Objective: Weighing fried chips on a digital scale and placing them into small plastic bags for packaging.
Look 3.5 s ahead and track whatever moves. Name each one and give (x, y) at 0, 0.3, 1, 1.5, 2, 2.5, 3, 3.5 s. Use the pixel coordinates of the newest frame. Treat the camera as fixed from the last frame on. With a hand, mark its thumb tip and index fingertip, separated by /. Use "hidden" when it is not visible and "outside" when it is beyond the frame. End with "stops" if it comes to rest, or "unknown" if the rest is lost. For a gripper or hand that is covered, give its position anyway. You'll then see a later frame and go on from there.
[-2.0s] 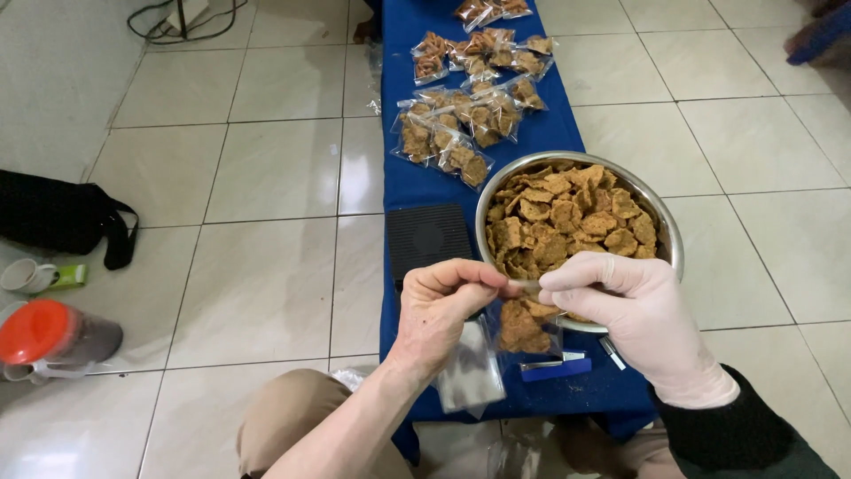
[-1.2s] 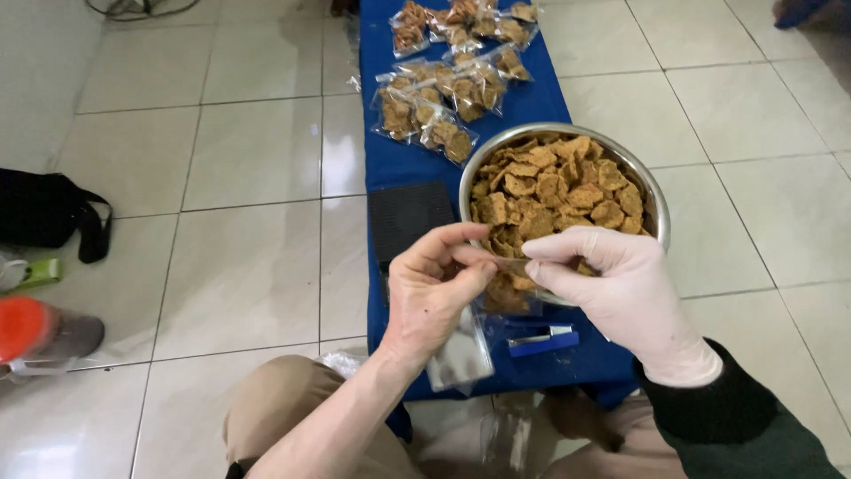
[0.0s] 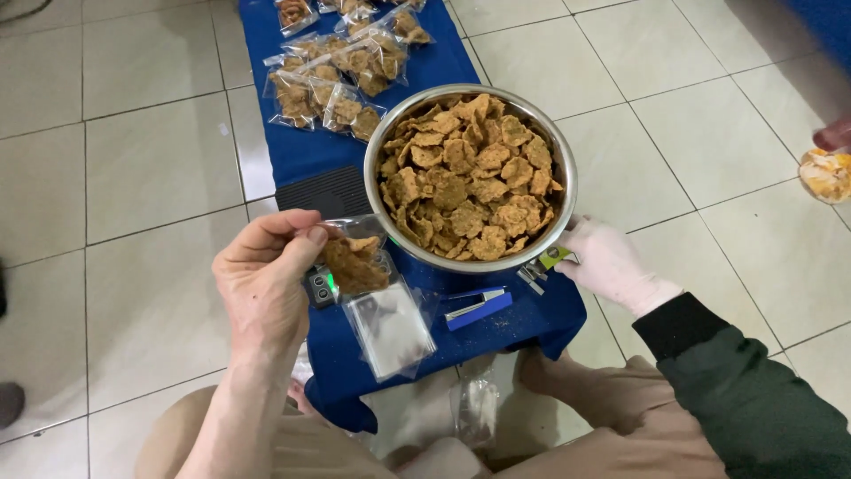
small clear bag of fried chips: (355, 259) (353, 260) (328, 261) (316, 263) (308, 264) (299, 267) stops
small green staple box: (553, 257) (546, 261) (572, 261) (566, 252) (549, 259) (549, 256) (550, 260) (550, 263)
left hand: (321, 233)/(311, 218) (323, 235)/(314, 220) (293, 237)/(282, 222) (283, 240)/(270, 226) (264, 246)/(255, 230) (255, 249)/(245, 235) (254, 252)/(243, 237) (248, 253)/(239, 237)
right hand: (555, 267)/(552, 243) (550, 267)/(539, 251) (582, 272)/(570, 249) (574, 264)/(567, 243) (560, 270)/(566, 272) (548, 299)/(556, 299) (542, 274)/(546, 272) (553, 279)/(556, 256)

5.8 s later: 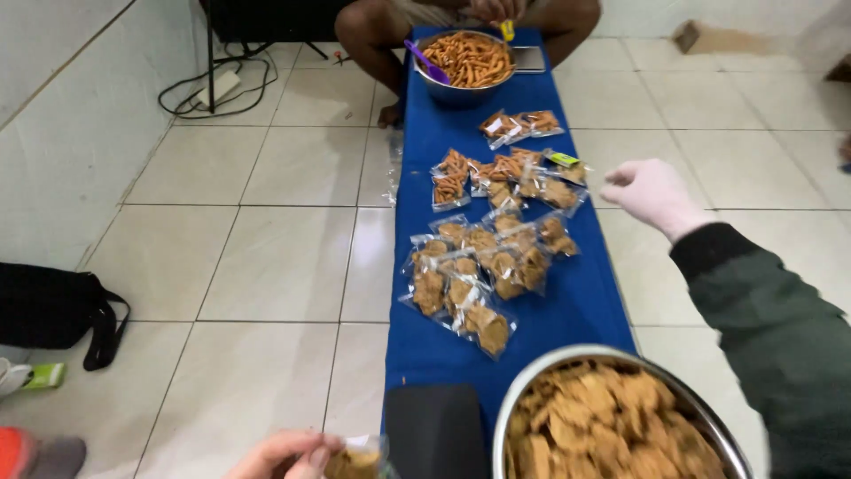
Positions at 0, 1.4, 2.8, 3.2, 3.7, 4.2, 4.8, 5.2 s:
small clear bag of fried chips: (355, 460) outside outside outside outside outside outside outside
left hand: (318, 451)/(318, 446) outside outside outside outside outside outside outside
right hand: (607, 193)/(613, 184) outside outside outside outside outside outside outside

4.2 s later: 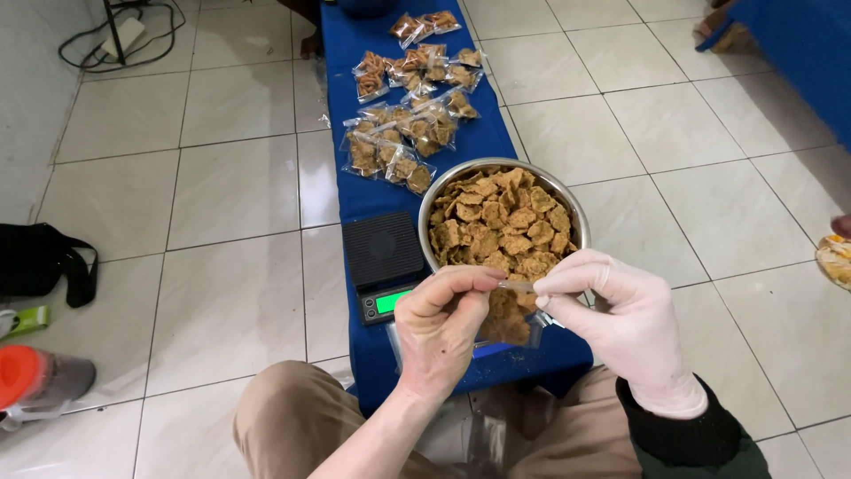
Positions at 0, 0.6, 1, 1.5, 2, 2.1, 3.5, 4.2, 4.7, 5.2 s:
small clear bag of fried chips: (507, 315) (506, 315) (503, 319) (496, 325) (480, 333) (472, 332) (442, 341) (455, 342) stops
blue stapler: (497, 346) (497, 346) (497, 346) (497, 346) (497, 346) (497, 346) (494, 327) (497, 330) (494, 331) (498, 339)
left hand: (479, 299)/(495, 286) (473, 312)/(491, 305) (484, 310)/(491, 294) (491, 320)/(492, 312) (478, 314)/(482, 309) (471, 313)/(475, 309) (441, 321)/(449, 321) (456, 329)/(462, 331) (458, 337)/(466, 337) (456, 346)/(464, 343)
right hand: (550, 308)/(542, 294) (542, 306)/(536, 305) (531, 311)/(526, 307) (521, 317)/(519, 313) (519, 315)/(513, 316) (517, 313)/(513, 320) (497, 347)/(470, 311) (497, 345)/(482, 326) (491, 346)/(486, 332) (502, 355)/(484, 337)

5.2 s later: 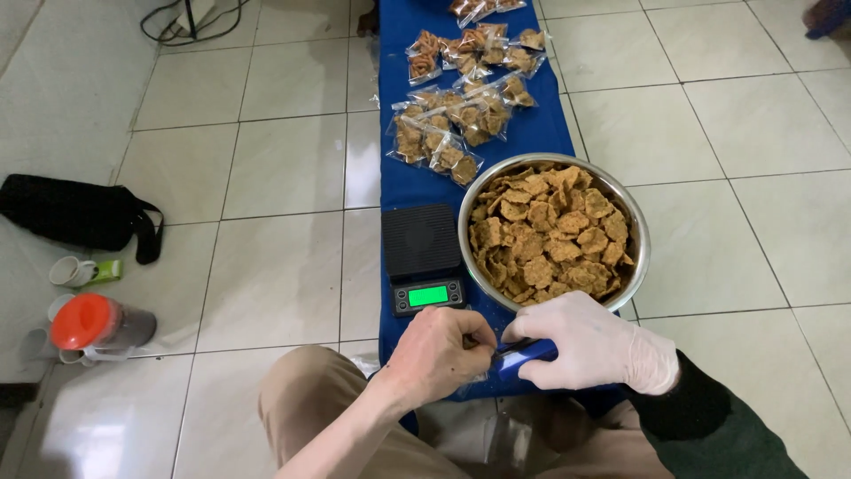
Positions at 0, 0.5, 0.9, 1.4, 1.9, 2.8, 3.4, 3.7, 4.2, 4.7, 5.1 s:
small clear bag of fried chips: (481, 351) (482, 352) (483, 350) (486, 356) (476, 359) (485, 355) (488, 356) (487, 361) (486, 363) (460, 342) (439, 330)
blue stapler: (528, 355) (530, 359) (533, 359) (533, 359) (532, 352) (534, 347) (533, 349) (534, 351) (531, 357) (535, 343) (520, 377)
left hand: (482, 357)/(491, 354) (484, 356)/(496, 356) (483, 359)/(497, 357) (508, 385)/(500, 357) (498, 358)/(497, 347) (481, 340)/(490, 342) (492, 347)/(494, 350) (492, 349)/(497, 350) (478, 352)/(484, 339) (467, 356)/(470, 338) (440, 326)/(440, 315)
right hand: (531, 371)/(513, 349) (516, 382)/(519, 355) (521, 380)/(524, 354) (521, 378)/(526, 353) (521, 370)/(525, 346) (519, 365)/(516, 337) (530, 364)/(523, 341) (531, 367)/(523, 345) (533, 362)/(519, 327) (531, 372)/(517, 317) (524, 391)/(516, 354)

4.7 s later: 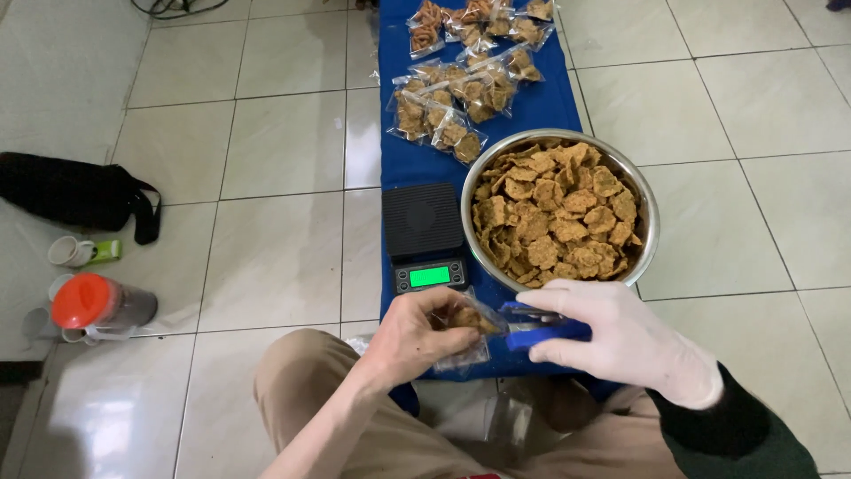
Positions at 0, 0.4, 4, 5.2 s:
small clear bag of fried chips: (467, 325) (446, 312) (447, 108) (447, 108)
blue stapler: (545, 327) (524, 361) hidden (550, 311)
left hand: (473, 339)/(477, 321) (447, 308)/(446, 298) (410, 153)/(399, 107) (466, 358)/(466, 327)
right hand: (539, 357)/(525, 301) (529, 374)/(522, 338) (525, 349)/(521, 347) (522, 358)/(524, 341)

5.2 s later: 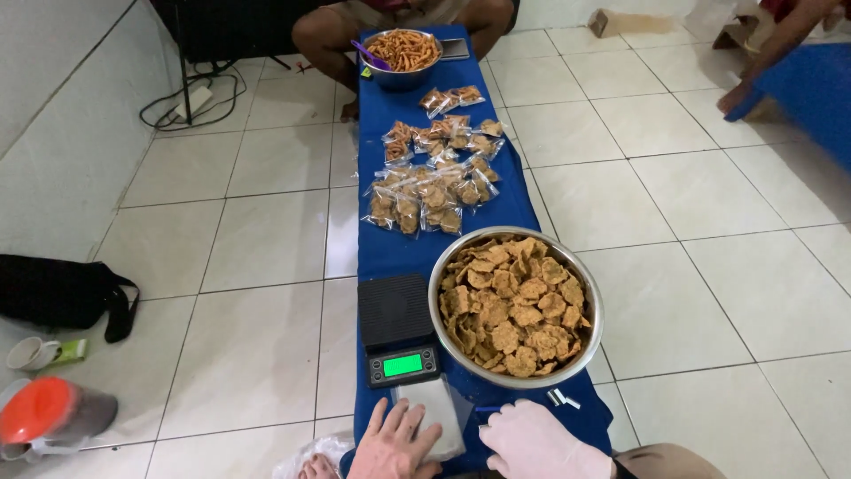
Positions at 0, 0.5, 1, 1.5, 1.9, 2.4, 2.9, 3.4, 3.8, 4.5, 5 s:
empty clear plastic bag: (432, 416) (441, 435) (428, 431) (428, 424) (432, 423) (426, 432) (440, 437) (445, 425) (429, 421) (413, 428) (416, 429)
left hand: (436, 466)/(435, 429) (430, 438)/(427, 434) (413, 416)/(416, 411) (393, 417)/(401, 405) (401, 423)/(400, 425) (410, 425)/(400, 436) (434, 425)/(428, 439) (451, 427)/(444, 426) (412, 404)/(400, 421) (390, 399)/(380, 417) (400, 384)/(391, 404)
right hand: (493, 462)/(494, 442) (476, 455)/(476, 428) (454, 432)/(447, 421) (463, 427)/(453, 418) (467, 423)/(461, 414) (438, 426)/(442, 412) (434, 443)/(432, 407) (465, 414)/(447, 402) (532, 288)/(543, 274) (493, 316)/(486, 307) (483, 336)/(474, 328)

